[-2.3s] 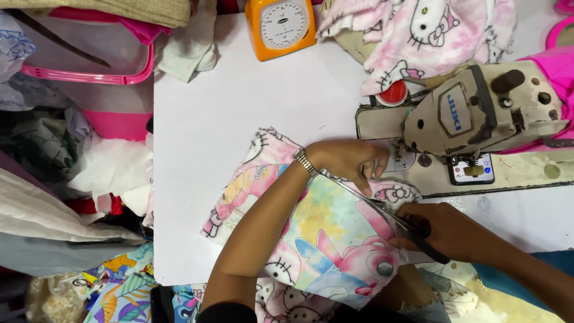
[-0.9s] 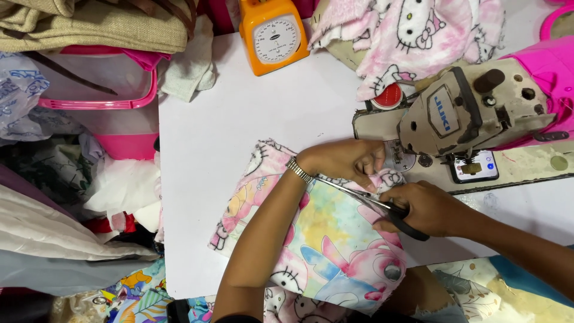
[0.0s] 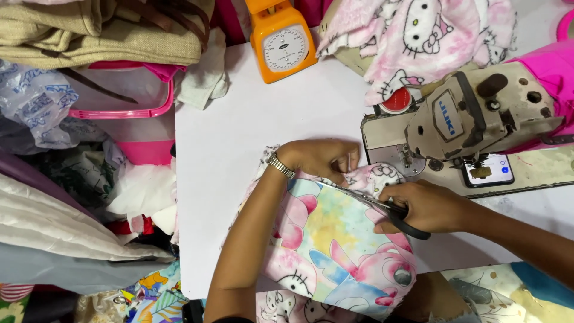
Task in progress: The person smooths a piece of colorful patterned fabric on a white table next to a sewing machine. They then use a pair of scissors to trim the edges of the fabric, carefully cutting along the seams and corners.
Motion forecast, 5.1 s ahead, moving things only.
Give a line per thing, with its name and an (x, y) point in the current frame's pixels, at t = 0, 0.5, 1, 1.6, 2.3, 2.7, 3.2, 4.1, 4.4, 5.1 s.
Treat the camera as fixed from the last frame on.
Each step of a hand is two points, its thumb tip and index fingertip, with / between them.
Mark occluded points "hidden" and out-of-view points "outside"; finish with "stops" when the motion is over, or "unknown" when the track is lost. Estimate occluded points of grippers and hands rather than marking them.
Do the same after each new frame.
black-handled scissors: (375, 204) (376, 200) (366, 193) (358, 184) (357, 194) (364, 209) (369, 201) (352, 188) (342, 186) (350, 183)
pink fleece offcut strip: (370, 178) (368, 176) (366, 168) (361, 161) (343, 164) (356, 176) (358, 168) (355, 164) (352, 160) (335, 159)
left hand: (344, 187)/(351, 171) (341, 183)/(359, 164) (346, 180)/(359, 160) (347, 175)/(359, 155) (320, 135)/(317, 116) (341, 180)/(339, 164) (337, 185)/(338, 175) (342, 181)/(338, 166) (344, 180)/(339, 165) (304, 177)/(299, 159)
right hand: (379, 233)/(384, 212) (386, 225)/(388, 210) (377, 218)/(375, 200) (370, 210)/(372, 193) (359, 209)/(361, 202) (360, 230)/(365, 221) (371, 228)/(373, 214) (366, 209)/(364, 200) (351, 212)/(351, 197) (358, 202)/(349, 188)

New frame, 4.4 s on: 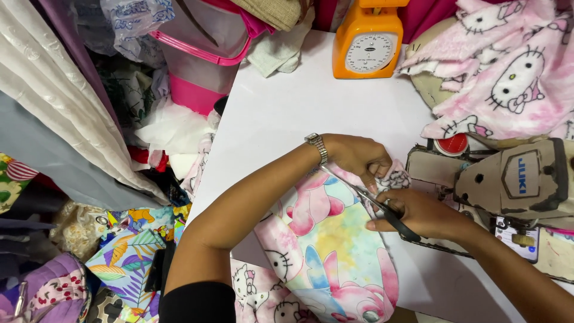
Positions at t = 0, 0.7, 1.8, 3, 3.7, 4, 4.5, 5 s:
black-handled scissors: (372, 199) (379, 200) (356, 181) (351, 174) (341, 170) (341, 169) (328, 164) (321, 160)
colorful cartoon-print fabric piece: (330, 238) (327, 236) (322, 232) (325, 232) (322, 230) stops
pink fleece offcut strip: (390, 179) (374, 172) (364, 158) (347, 154) (338, 149) (335, 148) (330, 146) (323, 142)
left hand: (375, 195)/(375, 180) (340, 177)/(337, 159) (336, 170)/(348, 152) (316, 158)/(332, 125) (314, 157)/(328, 129) (315, 159)/(327, 130) (315, 158)/(327, 129) (315, 154)/(325, 125)
right hand: (372, 227)/(375, 213) (381, 220)/(376, 204) (358, 214)/(365, 186) (354, 205)/(360, 184) (342, 200)/(348, 180) (344, 196)/(349, 180) (333, 196)/(341, 175) (326, 193)/(337, 169)

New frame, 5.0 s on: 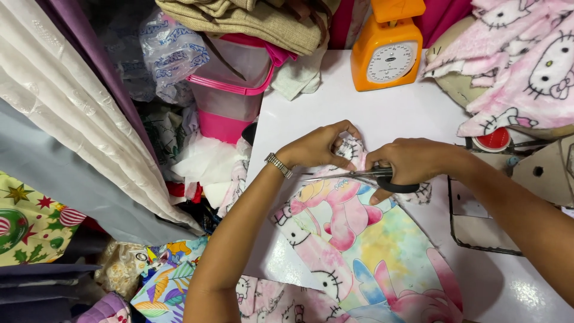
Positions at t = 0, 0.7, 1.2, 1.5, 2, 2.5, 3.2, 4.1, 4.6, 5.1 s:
black-handled scissors: (361, 175) (361, 166) (355, 164) (353, 161) (381, 153) (514, 257) outside outside outside (511, 305)
colorful cartoon-print fabric piece: (368, 244) (364, 241) (364, 241) (364, 240) (365, 249) (365, 249) (365, 249) (365, 255) (347, 239) (359, 215)
pink fleece offcut strip: (359, 156) (359, 157) (358, 156) (357, 156) (370, 141) (429, 164) outside hidden hidden hidden
left hand: (353, 170)/(358, 140) (334, 169)/(337, 131) (335, 167)/(339, 130) (334, 165)/(337, 130) (333, 139)/(336, 116) (424, 184)/(426, 154) outside outside/(460, 287) (418, 250)/(413, 211) (358, 208)/(361, 175)
right hand: (373, 208)/(378, 182) (377, 191)/(375, 174) (370, 190)/(368, 170) (373, 179)/(368, 168) (403, 174)/(401, 162) (504, 307)/(515, 265) outside outside unknown

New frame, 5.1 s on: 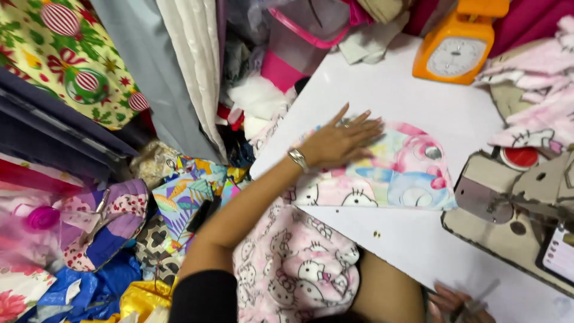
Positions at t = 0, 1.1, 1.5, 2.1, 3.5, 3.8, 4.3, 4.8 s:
black-handled scissors: (468, 305) (468, 270) (414, 292) (483, 321) outside outside outside outside
colorful cartoon-print fabric piece: (370, 169) (363, 152) (367, 151) (356, 180) (361, 185) stops
large pink Hello Kitty fleece: (291, 265) (291, 265) (291, 265) (291, 265) (291, 265) (291, 265) (291, 265) (307, 275)
left hand: (372, 154)/(387, 131) (372, 163)/(351, 134) (371, 212)/(398, 189) (416, 218)/(408, 181) (389, 281)/(382, 284) outside (413, 322)/outside (354, 303)/(378, 301)
right hand: (458, 292)/(437, 284) (437, 292)/(448, 271) (402, 310)/(393, 293) outside/(456, 318) outside outside outside outside

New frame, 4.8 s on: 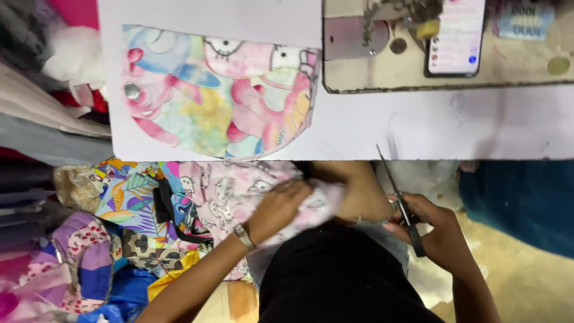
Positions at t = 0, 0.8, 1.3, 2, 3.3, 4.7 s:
black-handled scissors: (401, 202) (354, 176) (336, 165) (321, 169) (318, 165) (327, 168)
colorful cartoon-print fabric piece: (218, 90) (217, 93) (217, 90) (224, 100) stops
large pink Hello Kitty fleece: (260, 202) (308, 195) stops
left hand: (295, 207)/(312, 194) (324, 141)/(302, 79) (306, 130)/(291, 74) (294, 141)/(296, 101) (316, 163)/(306, 107) (295, 148)/(310, 114)
right hand: (387, 229)/(391, 197) (351, 201)/(344, 192) (336, 192)/(327, 184) (308, 193)/(309, 180) (304, 180)/(301, 172) (313, 192)/(317, 187)

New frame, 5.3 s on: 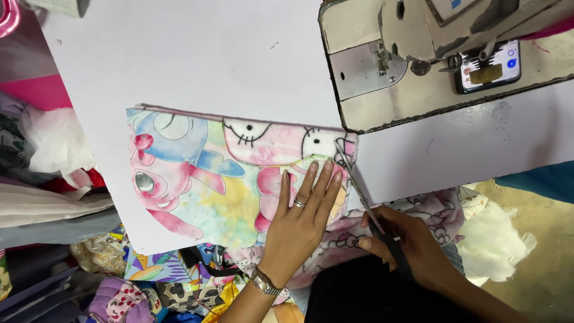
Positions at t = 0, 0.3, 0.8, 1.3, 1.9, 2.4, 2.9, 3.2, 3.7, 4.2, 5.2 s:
black-handled scissors: (370, 211) (373, 212) (372, 212) (376, 207) (374, 210) (381, 207) (383, 210) (381, 208) (384, 204) (381, 204) (393, 198)
left hand: (322, 200)/(340, 175) (320, 207)/(340, 177) (327, 209)/(346, 182) (326, 211)/(347, 184) (326, 221)/(347, 195) (327, 222)/(348, 197) (327, 224)/(348, 201) (326, 226)/(349, 203) (325, 225)/(348, 203) (323, 232)/(350, 210) (360, 239)/(337, 201)
right hand: (359, 237)/(366, 233) (362, 239)/(371, 235) (362, 243)/(367, 231) (368, 236)/(375, 234) (367, 244)/(372, 231) (380, 240)/(386, 229) (379, 246)/(380, 217) (375, 244)/(378, 211) (391, 236)/(384, 209) (386, 244)/(381, 211) (399, 230)/(383, 198)

